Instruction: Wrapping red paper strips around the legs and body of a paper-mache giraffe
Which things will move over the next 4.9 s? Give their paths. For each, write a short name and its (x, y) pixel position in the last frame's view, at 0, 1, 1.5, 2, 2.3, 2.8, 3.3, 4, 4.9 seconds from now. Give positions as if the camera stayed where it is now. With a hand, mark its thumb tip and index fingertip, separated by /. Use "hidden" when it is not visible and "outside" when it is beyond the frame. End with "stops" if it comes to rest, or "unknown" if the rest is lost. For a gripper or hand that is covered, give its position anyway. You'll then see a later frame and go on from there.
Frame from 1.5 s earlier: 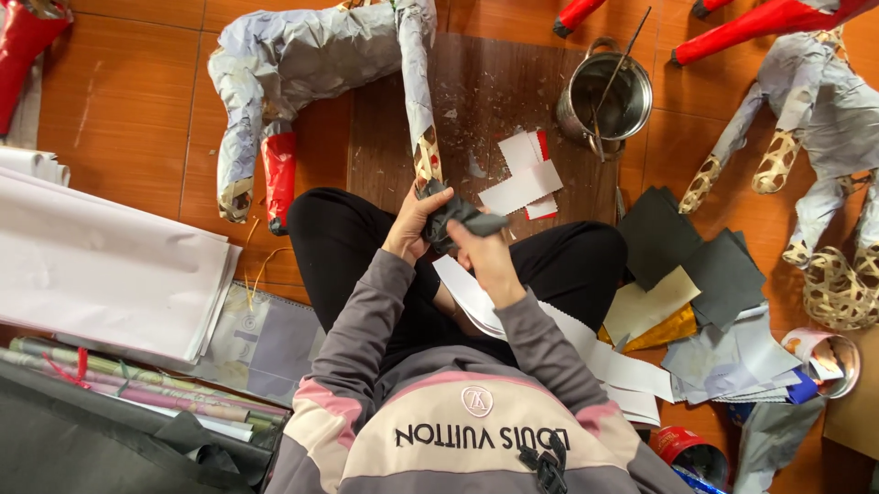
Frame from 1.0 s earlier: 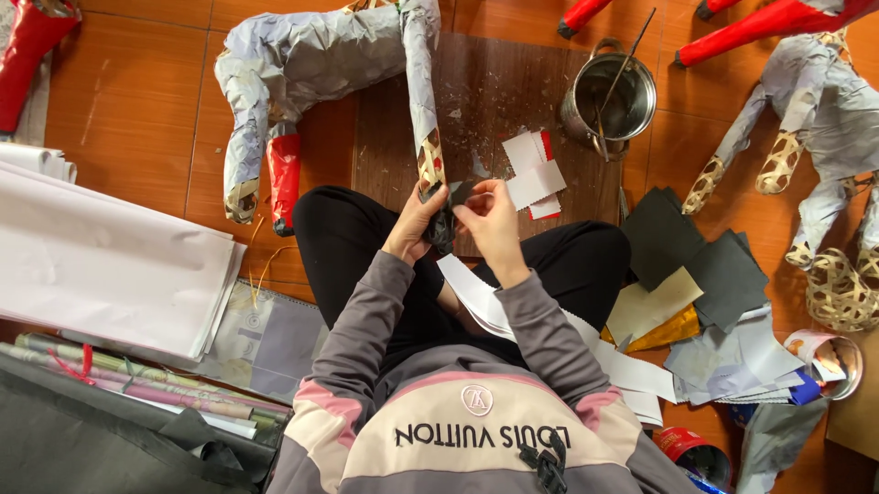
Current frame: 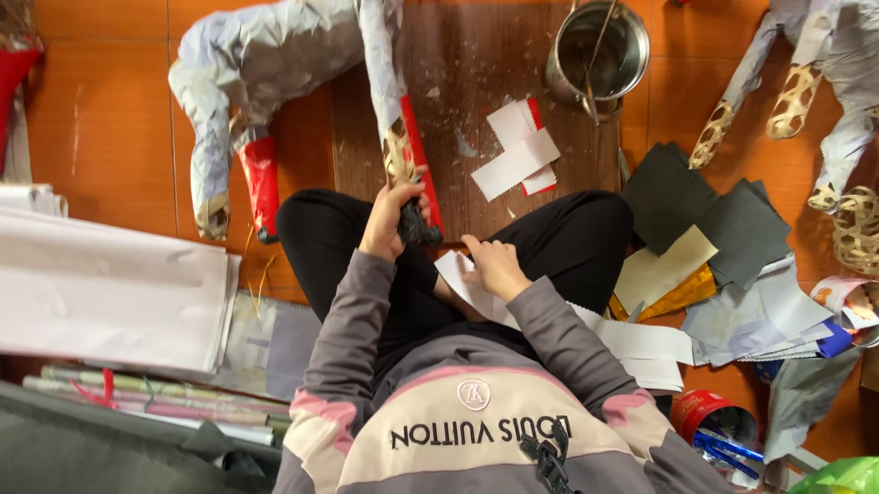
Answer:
paper-mache giraffe on bamboo frame: (299, 55) (305, 38) (303, 40) (294, 40) (285, 45) (288, 50) (288, 50) (288, 50) (297, 46)
red paper strip with white back: (470, 285) (586, 92) (563, 45) (553, 82) (545, 112) (526, 182) (482, 199) (500, 169) (516, 165)
left hand: (426, 182)/(424, 175) (420, 178)/(428, 171) (411, 182)/(424, 173) (411, 182)/(425, 178) (415, 183)/(422, 178) (349, 167)/(373, 167) (383, 201)/(385, 206) (400, 209)/(380, 187) (443, 208)/(412, 190)
right hand: (464, 280)/(464, 238) (584, 51)/(591, 50) (560, 36)/(570, 52) (554, 50)/(557, 60) (562, 65)/(552, 56) (426, 191)/(406, 164) (439, 231)/(440, 253) (433, 200)/(446, 186) (393, 188)/(400, 198)

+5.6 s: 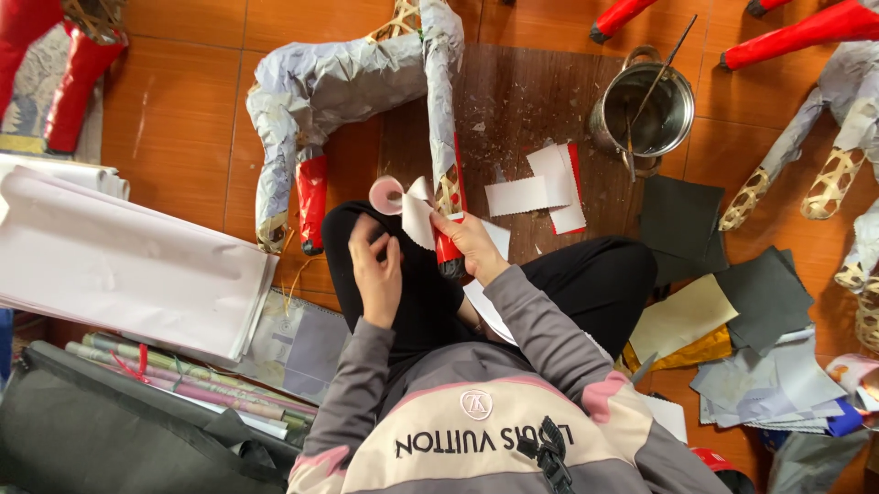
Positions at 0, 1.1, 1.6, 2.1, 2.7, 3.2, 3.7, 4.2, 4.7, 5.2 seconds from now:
paper-mache giraffe on bamboo frame: (361, 78) (353, 82) (354, 82) (357, 87) (344, 89) (355, 84) (359, 98) (349, 101) (358, 102) (362, 103)
dark grey paper sheet: (452, 268) (452, 275) (451, 275) (449, 276) (450, 277) (450, 278) (457, 284) (449, 286) (455, 292) (472, 286)
red paper strip with white back: (418, 213) (527, 213) (485, 180) (437, 219) (459, 121) (485, 182) (444, 212) (427, 84) (477, 169) (450, 197)
left hand: (397, 241)/(371, 223) (461, 213)/(420, 188) (457, 225)/(435, 210) (455, 230)/(417, 194) (498, 163)/(499, 114) (463, 198)/(442, 188) (469, 221)/(423, 183) (460, 130)/(438, 89) (468, 186)/(434, 166) (482, 196)/(437, 163)
right hand: (424, 212)/(431, 212) (466, 211)/(466, 228) (454, 206)/(455, 200) (421, 206)/(427, 197) (439, 207)/(450, 188) (466, 191)/(464, 214) (431, 184)/(433, 189) (436, 202)/(445, 168) (462, 183)/(463, 197) (430, 169)/(433, 168)

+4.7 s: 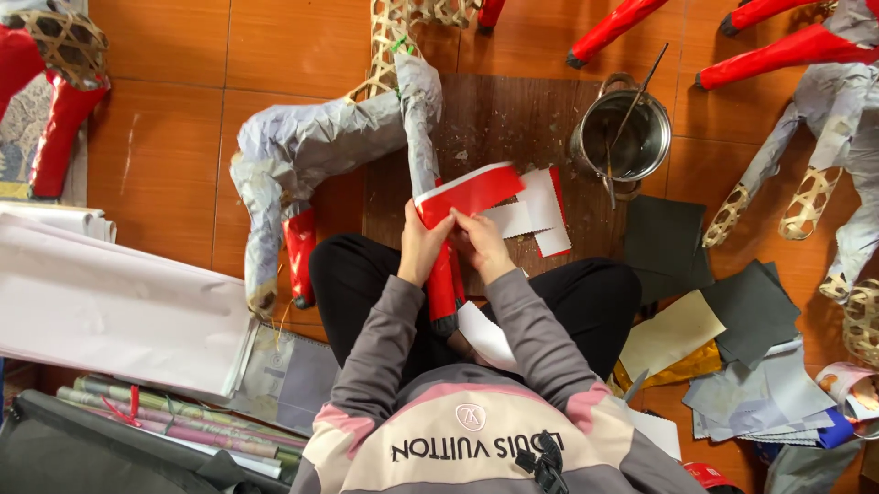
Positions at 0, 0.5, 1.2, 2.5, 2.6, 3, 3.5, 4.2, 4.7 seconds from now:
paper-mache giraffe on bamboo frame: (343, 134) (348, 135) (344, 139) (358, 144) (360, 146) (368, 147) (351, 146) (349, 146) (340, 144)
dark grey paper sheet: (445, 325) (459, 322) (460, 323) (462, 331) (463, 330) (463, 329) (465, 322) stops
red paper strip with white back: (464, 196) (436, 226) (457, 162) (444, 244) (443, 247) (446, 244) (449, 240) stops
glue applicator stick: (610, 178) (610, 178) (610, 178) (610, 178) (610, 178) (605, 170) (554, 156) (440, 194) (633, 152)
left hand: (455, 214)/(421, 194) (469, 226)/(424, 193) (454, 169)/(426, 122) (418, 172)/(423, 164) (424, 173)/(427, 164) (439, 169)/(425, 153) (409, 171)/(405, 152) (377, 172)/(408, 151) (383, 166)/(415, 148)
right hand: (450, 210)/(452, 224) (417, 199)/(420, 196) (446, 180)/(446, 198) (453, 157)/(454, 150) (506, 163)/(509, 158) (612, 209)/(611, 195) (563, 207)/(553, 197) (471, 242)/(458, 218) (628, 185)/(631, 171)

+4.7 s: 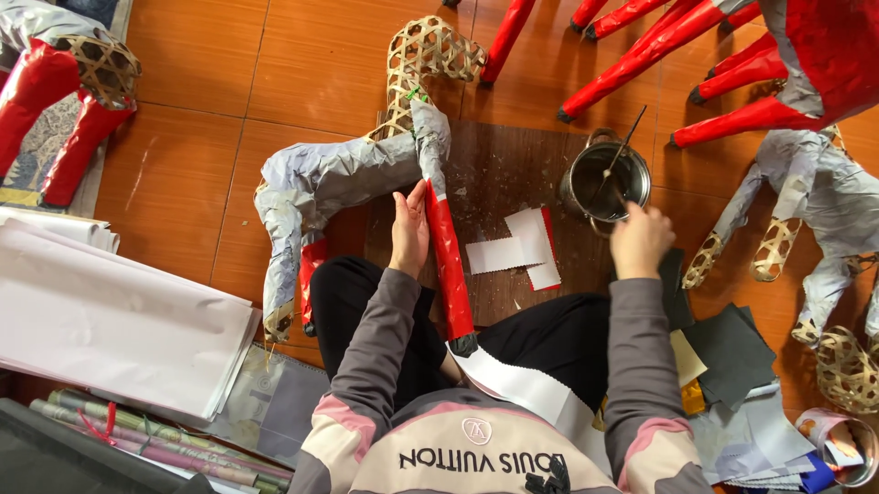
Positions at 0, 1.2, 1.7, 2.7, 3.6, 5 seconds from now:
paper-mache giraffe on bamboo frame: (357, 170) (361, 163) (336, 119) (395, 115) (376, 121) (381, 121)
dark grey paper sheet: (464, 344) (464, 341) (455, 255) (566, 187) stops
red paper strip with white back: (449, 266) (449, 257) (430, 180) (504, 131) stops
glue applicator stick: (619, 196) (622, 227) stops
dark grey paper sheet: hidden hidden hidden (424, 302) (424, 302) (465, 308)
stack of dark grey paper sheets: (673, 285) (673, 285) (673, 285) (674, 288) (662, 286) (652, 305)
left hand: (395, 193)/(425, 179) (375, 213)/(366, 189) (231, 257)/(258, 254) (413, 274)/(419, 278) (425, 285)/(426, 276) (452, 294)/(455, 298)
right hand: (616, 223)/(619, 211) (469, 216)/(443, 215) (481, 225)/(464, 209) (625, 291)/(641, 287) (622, 287)/(625, 298) (671, 328)/(689, 333)

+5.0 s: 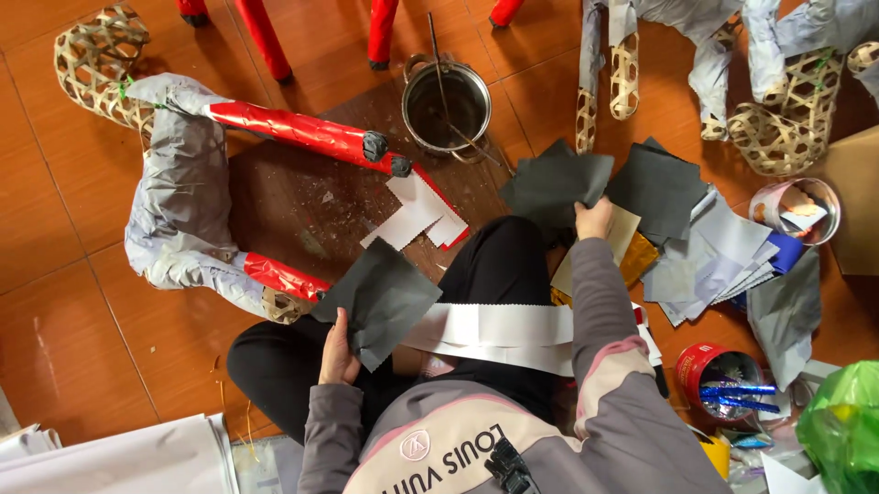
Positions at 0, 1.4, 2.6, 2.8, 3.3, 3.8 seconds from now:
dark grey paper sheet: (378, 302) (316, 261) (313, 304) (314, 297) (268, 323) (264, 321)
stack of dark grey paper sheets: (556, 188) (507, 200) stops
left hand: (344, 304)/(357, 302) (333, 315)/(361, 307) (281, 325)/(297, 308) (280, 321)/(301, 303) (263, 332)/(262, 320) (254, 312)/(263, 305)
right hand: (576, 202)/(594, 196) (346, 271)/(331, 254) (301, 294)/(262, 253) (302, 347)/(244, 312) (256, 317)/(263, 310) (242, 317)/(234, 310)

